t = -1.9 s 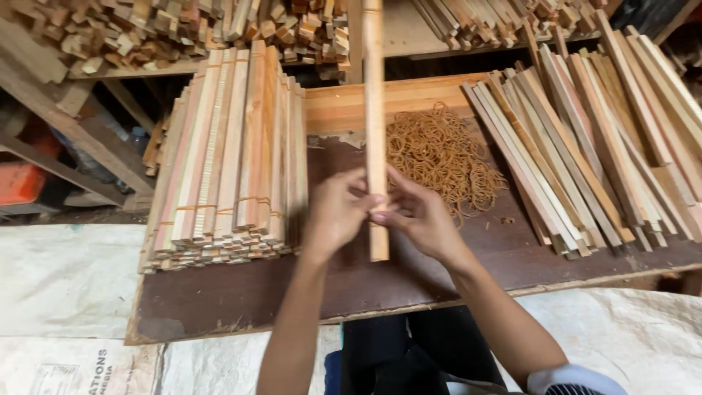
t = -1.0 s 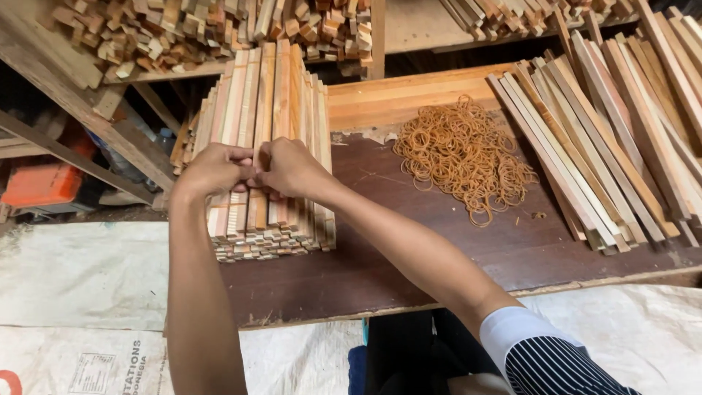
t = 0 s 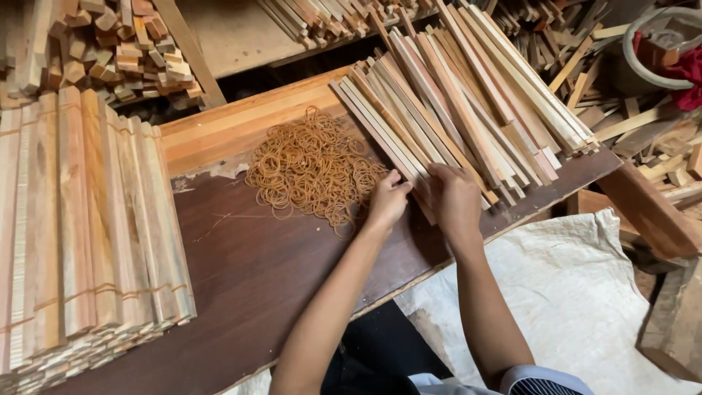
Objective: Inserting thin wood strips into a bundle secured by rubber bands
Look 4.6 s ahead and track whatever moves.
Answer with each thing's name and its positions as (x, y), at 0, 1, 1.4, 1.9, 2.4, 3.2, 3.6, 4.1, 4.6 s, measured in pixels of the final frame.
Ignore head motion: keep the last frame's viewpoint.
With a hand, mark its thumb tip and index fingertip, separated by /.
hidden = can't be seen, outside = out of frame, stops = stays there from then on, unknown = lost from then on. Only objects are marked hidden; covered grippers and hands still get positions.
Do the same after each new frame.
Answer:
pink and yellow wood strip bundle: (384, 145) (381, 146) (376, 157) (306, 209) (257, 246) (254, 253) (254, 255) (256, 256) (260, 265)
orange rubber band: hidden hidden hidden hidden hidden (351, 145) (338, 139) (330, 142) (312, 174)
left hand: (410, 184)/(394, 172) (396, 164)/(384, 165) (397, 180)/(373, 176) (295, 270)/(287, 238) (301, 200)/(278, 178) (294, 193)/(280, 182) (297, 193)/(283, 181) (299, 195)/(287, 181) (292, 198)/(282, 180)
right hand: (429, 184)/(429, 171) (406, 174)/(407, 165) (402, 193)/(395, 181) (323, 149)/(333, 122) (290, 164)/(316, 123) (354, 154)/(347, 149) (335, 141)/(335, 128) (342, 143)/(333, 121) (358, 196)/(363, 227)

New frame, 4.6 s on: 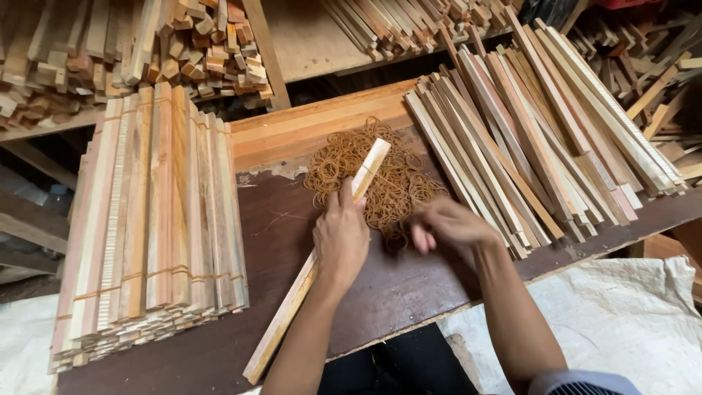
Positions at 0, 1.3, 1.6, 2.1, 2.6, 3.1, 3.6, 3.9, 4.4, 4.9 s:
pink and yellow wood strip bundle: (316, 260) (291, 240) (385, 119) (380, 187) (316, 240) (295, 262) (295, 262) (294, 265) (301, 266) (318, 279)
orange rubber band: (378, 181) (433, 233) (422, 214) (341, 278) (257, 321) (242, 344) (242, 346) (242, 350) (243, 349) (260, 367)
orange rubber band: hidden hidden hidden hidden hidden hidden hidden (369, 171) (384, 161) (389, 201)
left hand: (357, 202)/(349, 183) (407, 244)/(416, 227) (417, 195)/(384, 170) (362, 251)/(359, 225) (368, 186)/(355, 163) (349, 192)/(336, 176) (350, 193)/(337, 177) (351, 194)/(337, 178) (359, 197)/(347, 181) (373, 206)/(363, 180)
right hand: (422, 209)/(420, 240) (441, 233)/(429, 216) (427, 215)/(424, 197) (386, 161)/(385, 146) (371, 157)/(392, 126) (388, 173)/(376, 167) (374, 183)/(372, 178) (372, 176)/(372, 172) (404, 157)/(393, 148) (405, 229)/(415, 236)

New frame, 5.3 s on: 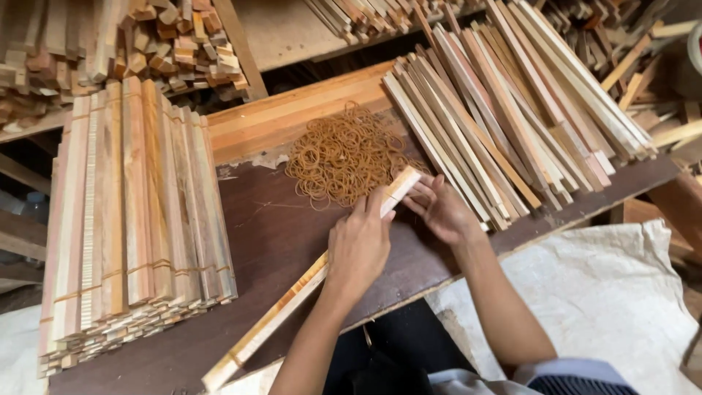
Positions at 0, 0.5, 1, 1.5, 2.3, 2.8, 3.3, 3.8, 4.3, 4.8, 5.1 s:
pink and yellow wood strip bundle: (313, 278) (312, 302) (271, 220) (312, 133) (70, 205) (85, 197) (96, 192) stops
pale cream wood strip bundle: (439, 150) (439, 150) (439, 150) (439, 150) (439, 150) (439, 150) (439, 150) (439, 150) (432, 156) (415, 178) (344, 207)
orange rubber band: (235, 358) (231, 393) (238, 201) (244, 46) hidden hidden hidden hidden hidden hidden hidden
orange rubber band: (395, 196) (388, 211) (413, 220) (380, 227) hidden hidden hidden hidden hidden hidden hidden
left hand: (388, 215)/(383, 190) (388, 233)/(383, 204) (386, 221)/(397, 198) (378, 229)/(370, 218) (61, 274)/(53, 243) (86, 275)/(85, 242) (243, 222)/(245, 192) (446, 189)/(436, 173) (436, 190)/(426, 179) (412, 223)/(402, 198) (321, 254)/(328, 229)
right hand: (442, 173)/(411, 173) (434, 186)/(391, 184) (420, 215)/(417, 203) (390, 229)/(389, 212) (82, 255)/(94, 232) (100, 258)/(108, 253) (294, 235)/(288, 220) (462, 191)/(463, 182) (450, 195)/(445, 187) (423, 160)/(431, 140) (382, 136)/(419, 95)

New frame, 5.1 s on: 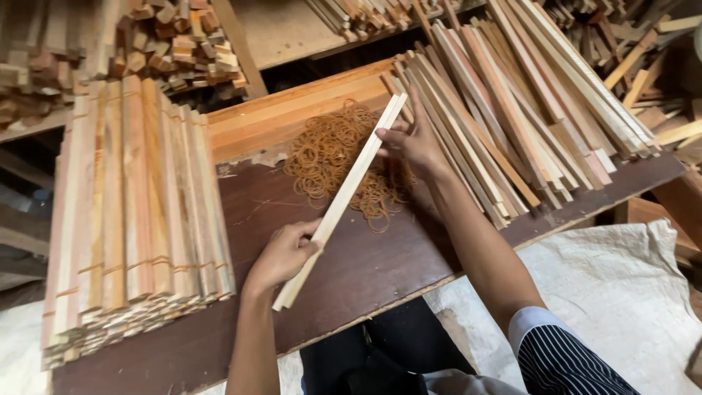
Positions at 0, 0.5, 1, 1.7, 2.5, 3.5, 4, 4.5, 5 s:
pale cream wood strip bundle: (341, 201) (292, 243) (284, 245) (283, 246) (286, 245) (289, 246) (291, 249) (301, 254) (296, 281)
orange rubber band: hidden hidden (383, 147) (373, 142) (376, 145) (385, 166) (374, 142) (362, 179) (398, 219)
left hand: (320, 248)/(327, 224) (336, 187)/(327, 166) (328, 187)/(320, 175) (327, 189)/(319, 175) (330, 191)/(323, 174) (334, 191)/(329, 174) (339, 194)/(333, 179) (342, 194)/(337, 169) (369, 244)/(380, 218)
right hand: (377, 130)/(414, 87) (332, 166)/(356, 127) (384, 149)/(382, 143) (372, 140)/(378, 135) (380, 126)/(377, 125) (391, 171)/(390, 165) (384, 139)/(380, 123) (391, 195)/(382, 216) (394, 200)/(376, 192)

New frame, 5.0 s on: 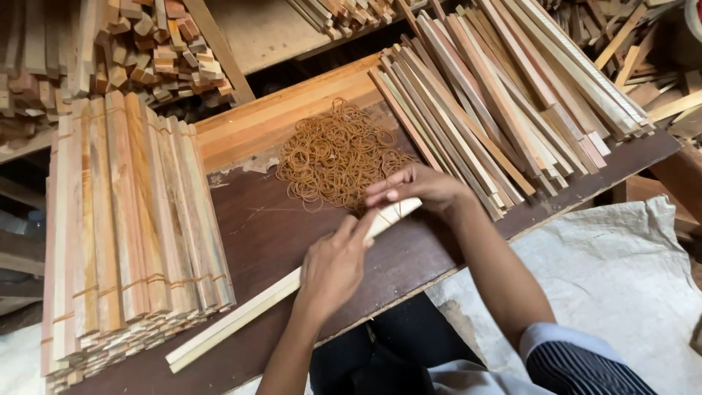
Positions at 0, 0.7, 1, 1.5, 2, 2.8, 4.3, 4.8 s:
pale cream wood strip bundle: (294, 283) (308, 277) (296, 217) (315, 114) (339, 193) (277, 253) (293, 266) (303, 287)
orange rubber band: (393, 214) (403, 212) (447, 200) (386, 204) (311, 275) (232, 326) (249, 348) (216, 331)
orange rubber band: hidden hidden hidden hidden hidden (345, 166) (360, 181) (417, 222)
left hand: (365, 240)/(374, 214) (380, 233)/(383, 215) (420, 204)/(428, 184) (374, 181)/(362, 166) (323, 253)/(329, 238) (317, 189)/(310, 170) (335, 188)/(326, 163) (398, 242)/(398, 223)
right hand: (388, 195)/(369, 188) (442, 158)/(412, 157) (453, 195)/(440, 179) (386, 211)/(389, 190) (363, 125)/(373, 99) (349, 170)/(346, 168) (386, 199)/(390, 217) (395, 215)/(384, 213)

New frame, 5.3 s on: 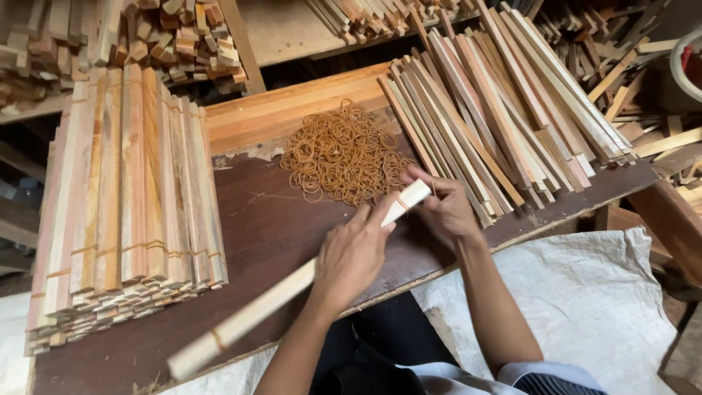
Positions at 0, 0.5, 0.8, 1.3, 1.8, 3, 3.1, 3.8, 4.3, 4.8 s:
pale cream wood strip bundle: (302, 278) (313, 103) (338, 105) (193, 153) (75, 196) (88, 164) stops
orange rubber band: (218, 339) (247, 48) (287, 14) (106, 36) hidden hidden hidden hidden hidden hidden
orange rubber band: (404, 204) (423, 194) (391, 202) (240, 258) hidden hidden hidden hidden hidden hidden
left hand: (387, 226)/(396, 194) (397, 176)/(411, 168) (387, 203)/(374, 185) (233, 258)/(211, 220) (60, 273)/(58, 239) (356, 208)/(348, 180) (403, 206)/(399, 181) (435, 175)/(422, 170) (438, 174)/(420, 170) (438, 183)/(419, 171)
right hand: (420, 200)/(408, 165) (432, 197)/(427, 177) (393, 211)/(398, 191) (237, 246)/(226, 199) (73, 253)/(88, 255) (379, 209)/(376, 199) (425, 199)/(424, 188) (442, 196)/(443, 182) (456, 164)/(457, 163) (447, 175)/(451, 177)

